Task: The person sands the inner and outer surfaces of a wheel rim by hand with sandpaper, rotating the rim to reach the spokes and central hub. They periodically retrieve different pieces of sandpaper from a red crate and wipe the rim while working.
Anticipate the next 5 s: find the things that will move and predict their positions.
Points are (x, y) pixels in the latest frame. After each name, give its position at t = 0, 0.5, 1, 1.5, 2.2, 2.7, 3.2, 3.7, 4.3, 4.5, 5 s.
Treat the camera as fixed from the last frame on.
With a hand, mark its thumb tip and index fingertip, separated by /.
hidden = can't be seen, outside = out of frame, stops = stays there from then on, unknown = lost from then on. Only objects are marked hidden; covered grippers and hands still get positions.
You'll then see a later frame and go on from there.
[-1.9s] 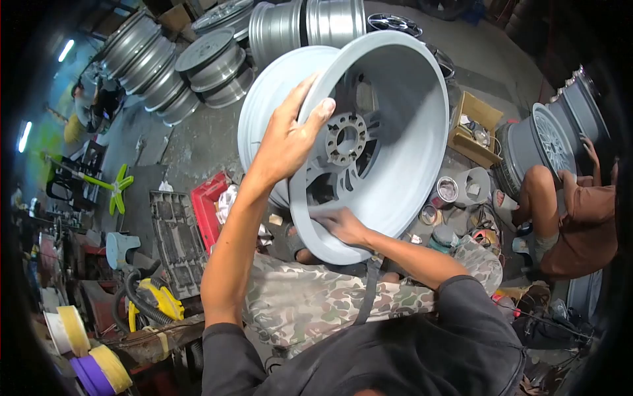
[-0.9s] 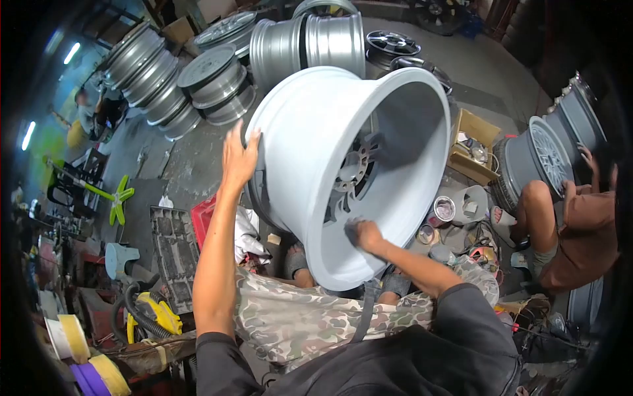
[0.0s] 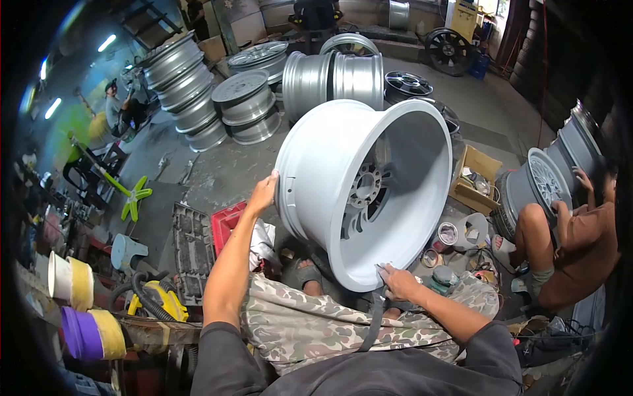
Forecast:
purple sandpaper piece: (381, 269) (374, 262) (348, 262) (348, 267) (350, 257) (378, 238) (407, 228) (411, 234) (432, 244) (426, 242) (400, 234)
left hand: (276, 171)/(279, 181) (285, 165)/(286, 179) (300, 126)/(292, 126) (283, 146)/(280, 144) (355, 159)/(351, 142) (348, 189)/(337, 145) (350, 180)/(336, 139) (393, 122)/(373, 98) (406, 248)/(396, 233) (356, 295)/(344, 281) (353, 306)/(358, 296)
right hand: (388, 287)/(383, 272) (378, 286)/(374, 263) (349, 285)/(347, 264) (341, 295)/(345, 262) (346, 263)/(344, 257) (380, 244)/(371, 235) (408, 228)/(408, 224) (412, 236)/(415, 233) (434, 248)/(435, 243) (428, 245)/(429, 240) (401, 235)/(402, 230)

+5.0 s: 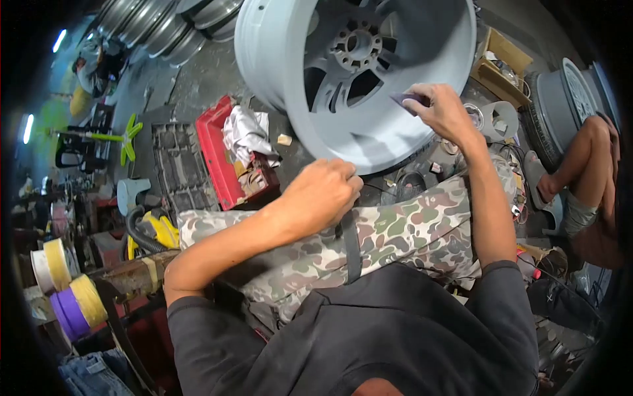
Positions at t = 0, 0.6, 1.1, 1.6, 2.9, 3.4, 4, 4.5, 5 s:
purple sandpaper piece: (408, 100) (405, 99) (417, 100) (408, 124) (352, 202) (349, 197) (333, 187) (287, 128) (287, 128)
tan-backed sandpaper piece: (285, 140) (285, 140) hidden hidden (275, 138) (276, 138) (289, 160) (294, 189) (312, 186)
left hand: (347, 197)/(352, 183) (318, 211)/(330, 200) (243, 281)/(232, 269) (240, 206)/(237, 196) (287, 151)/(288, 152) (288, 148)/(288, 146) (294, 166)/(298, 166) (294, 176)/(286, 191) (298, 171)/(302, 182)
right hand: (410, 102)/(411, 96) (405, 100)/(409, 96) (414, 100)/(418, 96) (402, 126)/(407, 123) (363, 206)/(368, 203) (358, 199)/(357, 193) (334, 196)/(332, 186) (308, 199)/(302, 184) (324, 198)/(323, 193)

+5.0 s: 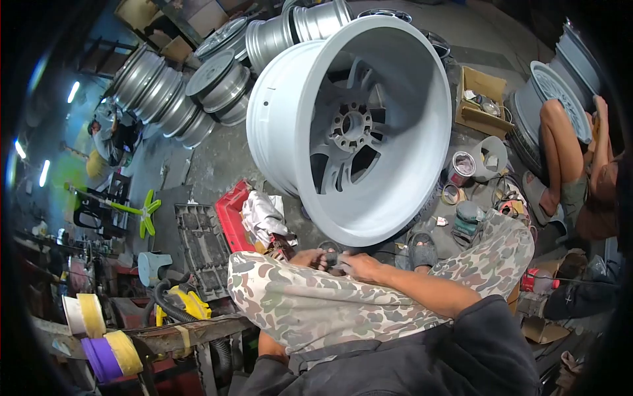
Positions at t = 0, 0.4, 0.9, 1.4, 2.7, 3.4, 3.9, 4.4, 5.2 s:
tan-backed sandpaper piece: (331, 260) (411, 241) (386, 227) (360, 213) (348, 196) (375, 158) hidden hidden (355, 182)
left hand: (317, 248)/(322, 258) (238, 145)/(248, 143) (316, 122)/(300, 88) (308, 109)/(301, 74) (308, 104)/(302, 73) (308, 105)/(303, 75) (310, 108)/(300, 74) (313, 107)/(301, 75) unknown
right hand: (343, 270)/(342, 265) (411, 249)/(408, 246) (377, 236)/(369, 231) (368, 216)/(366, 216) (346, 193)/(346, 194) (374, 171)/(377, 173) (366, 178)/(368, 176) (376, 171)/(379, 170) (350, 190)/(353, 192)

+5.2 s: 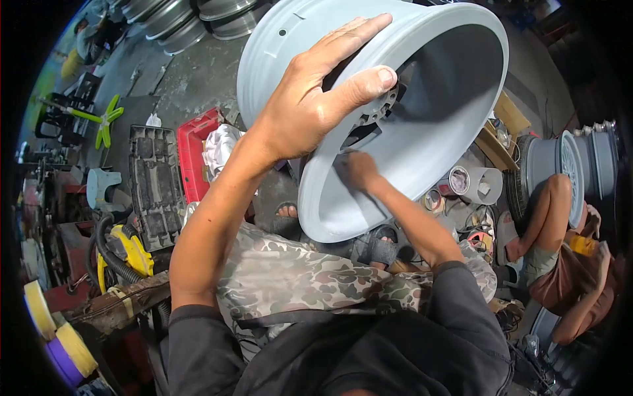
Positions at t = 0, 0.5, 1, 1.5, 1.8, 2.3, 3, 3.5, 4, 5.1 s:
light grey primed wheel rim: (365, 104) (376, 110) (381, 123) (369, 138) (372, 143) (365, 147) (353, 145) (384, 134) (378, 102) (371, 105)
tan-backed sandpaper piece: (346, 153) (359, 155) (371, 156) (383, 158) (389, 169) (400, 189) (393, 206) (469, 89) (378, 210) (400, 144)
right hand: (338, 161)/(339, 162) (316, 167)/(315, 166) (308, 152)/(304, 155) (373, 168)/(371, 164) (311, 159)/(311, 161) (390, 199)/(391, 195) (384, 210)/(384, 206) (491, 105)/(466, 89) (379, 208)/(381, 205) (393, 161)/(390, 157)

